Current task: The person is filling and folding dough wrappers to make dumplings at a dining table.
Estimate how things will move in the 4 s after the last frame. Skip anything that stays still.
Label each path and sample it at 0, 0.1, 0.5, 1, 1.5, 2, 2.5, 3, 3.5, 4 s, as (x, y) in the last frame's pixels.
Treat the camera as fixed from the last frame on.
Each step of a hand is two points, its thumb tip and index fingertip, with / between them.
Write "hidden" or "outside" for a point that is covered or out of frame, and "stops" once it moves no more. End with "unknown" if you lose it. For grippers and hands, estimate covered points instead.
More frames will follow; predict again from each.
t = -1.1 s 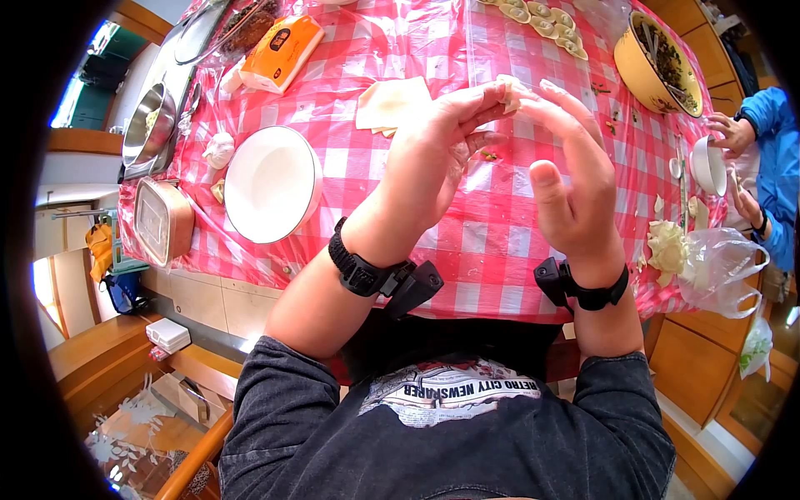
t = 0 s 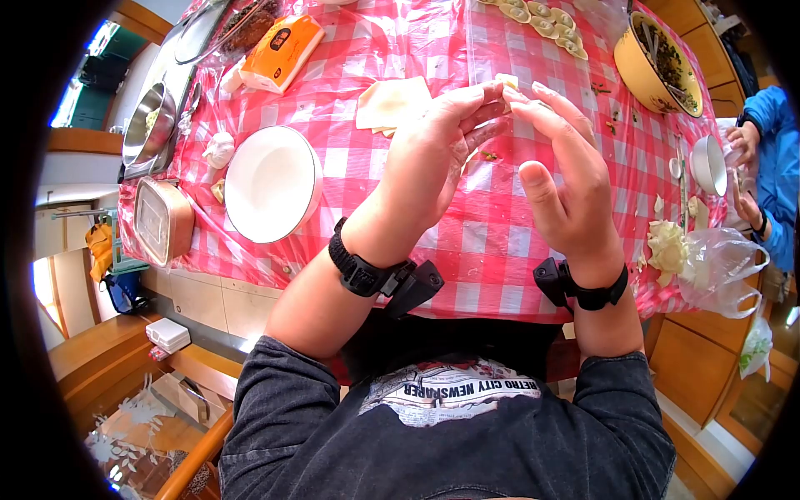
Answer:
folded dumpling: (508, 91) (507, 91) (507, 92) (501, 95) (496, 71) (501, 83) hidden hidden hidden hidden
left hand: (465, 85)/(501, 80) (465, 87)/(500, 81) (465, 87)/(499, 83) (471, 88)/(496, 88) (452, 51)/(484, 57) (507, 61)/(495, 71) (530, 87)/(487, 87) (524, 72)/(483, 77) (523, 74)/(488, 79) (521, 67)/(487, 73)
right hand: (515, 161)/(522, 106) (514, 161)/(521, 107) (517, 159)/(523, 108) (578, 143)/(566, 105) (647, 125)/(619, 90) (638, 114)/(616, 96) (632, 117)/(610, 98) (622, 115)/(599, 100) (618, 114)/(595, 103) (619, 116)/(595, 107)

